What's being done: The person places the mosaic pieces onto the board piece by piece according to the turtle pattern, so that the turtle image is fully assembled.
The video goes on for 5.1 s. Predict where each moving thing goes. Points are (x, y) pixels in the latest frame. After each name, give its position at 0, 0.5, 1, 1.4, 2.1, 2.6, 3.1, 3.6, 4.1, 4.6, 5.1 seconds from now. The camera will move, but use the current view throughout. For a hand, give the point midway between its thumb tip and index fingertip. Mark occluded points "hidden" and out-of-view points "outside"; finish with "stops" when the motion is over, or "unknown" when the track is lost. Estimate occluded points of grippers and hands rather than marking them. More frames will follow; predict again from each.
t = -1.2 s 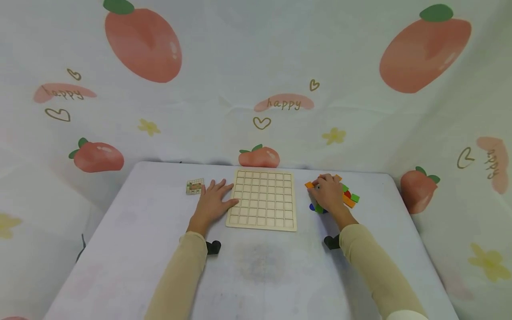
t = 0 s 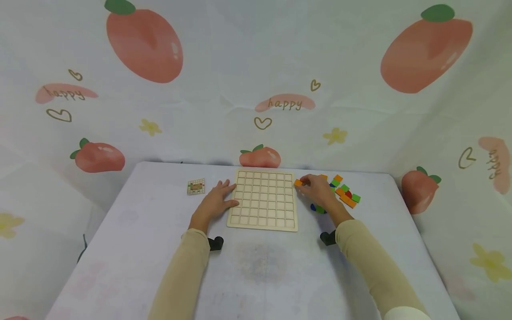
orange square tile: (298, 183) (283, 185) (266, 183) (256, 183) (242, 184) (240, 186) stops
right hand: (298, 185) (283, 187) (265, 185) (255, 185) (241, 185) (238, 188) (239, 189) (240, 189) (241, 189) (260, 185) (283, 186)

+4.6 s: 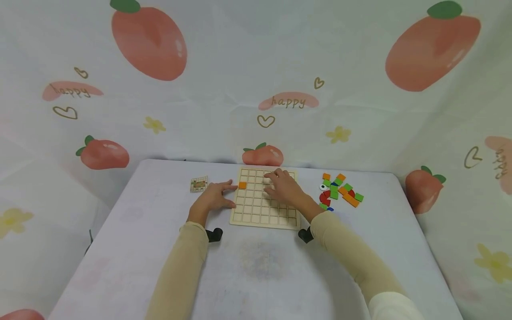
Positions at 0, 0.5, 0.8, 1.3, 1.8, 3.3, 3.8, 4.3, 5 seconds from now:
white eye tile: (323, 187) (323, 187) (323, 187) (323, 187) (323, 187) (306, 181) (294, 177) (278, 175) (256, 175)
right hand: (262, 183) (285, 185) (298, 187) (317, 189) (324, 189) (302, 181) (290, 179) (274, 177) (254, 177)

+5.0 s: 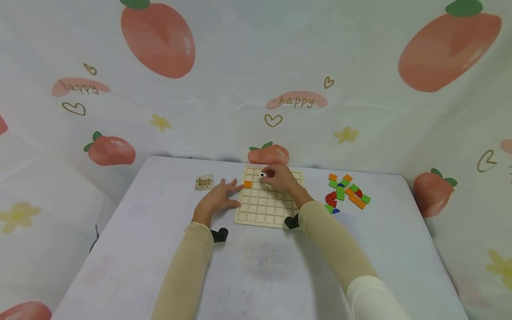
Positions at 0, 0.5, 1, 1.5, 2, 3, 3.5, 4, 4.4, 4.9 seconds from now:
white eye tile: (262, 174) (252, 174) (249, 177) stops
right hand: (260, 176) (248, 176) (245, 178) (247, 175) (258, 175) (286, 185) (308, 186) (328, 180) stops

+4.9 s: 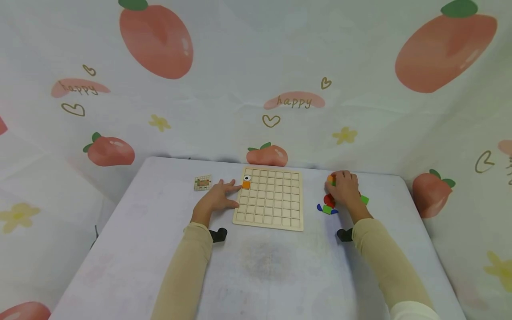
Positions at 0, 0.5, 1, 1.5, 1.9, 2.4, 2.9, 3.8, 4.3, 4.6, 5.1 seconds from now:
orange square tile: (330, 180) (329, 178) (317, 175) (302, 177) (288, 177) (273, 177) (257, 180) (250, 182) (255, 185) stops
right hand: (329, 180) (326, 180) (313, 175) (299, 177) (284, 178) (270, 178) (253, 182) (247, 184) (252, 186) stops

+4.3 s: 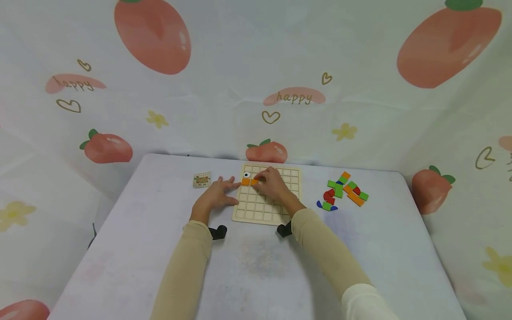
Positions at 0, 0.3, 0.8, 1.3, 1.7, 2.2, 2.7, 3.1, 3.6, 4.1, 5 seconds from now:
red quarter-circle tile: (326, 196) (326, 196) (326, 196) (326, 196) (326, 196) (326, 196) (326, 196) (326, 196) (326, 196) (325, 188) (301, 177)
right hand: (251, 183) (251, 183) (251, 183) (260, 182) (276, 183) (294, 185) (312, 185) (323, 190) (326, 196) (325, 191) (298, 178)

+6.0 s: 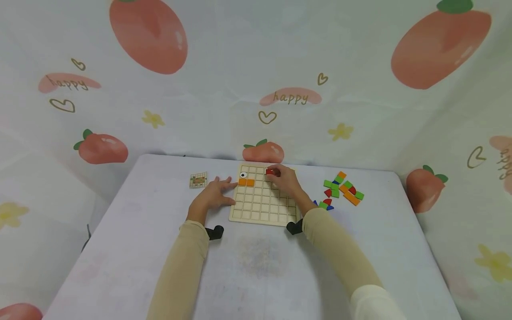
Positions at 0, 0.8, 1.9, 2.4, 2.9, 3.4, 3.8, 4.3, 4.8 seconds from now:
red quarter-circle tile: (270, 172) (254, 172) (251, 176) stops
right hand: (265, 173) (247, 174) (254, 174) (260, 180) (274, 183) (298, 184) (313, 191) (320, 204) (321, 206)

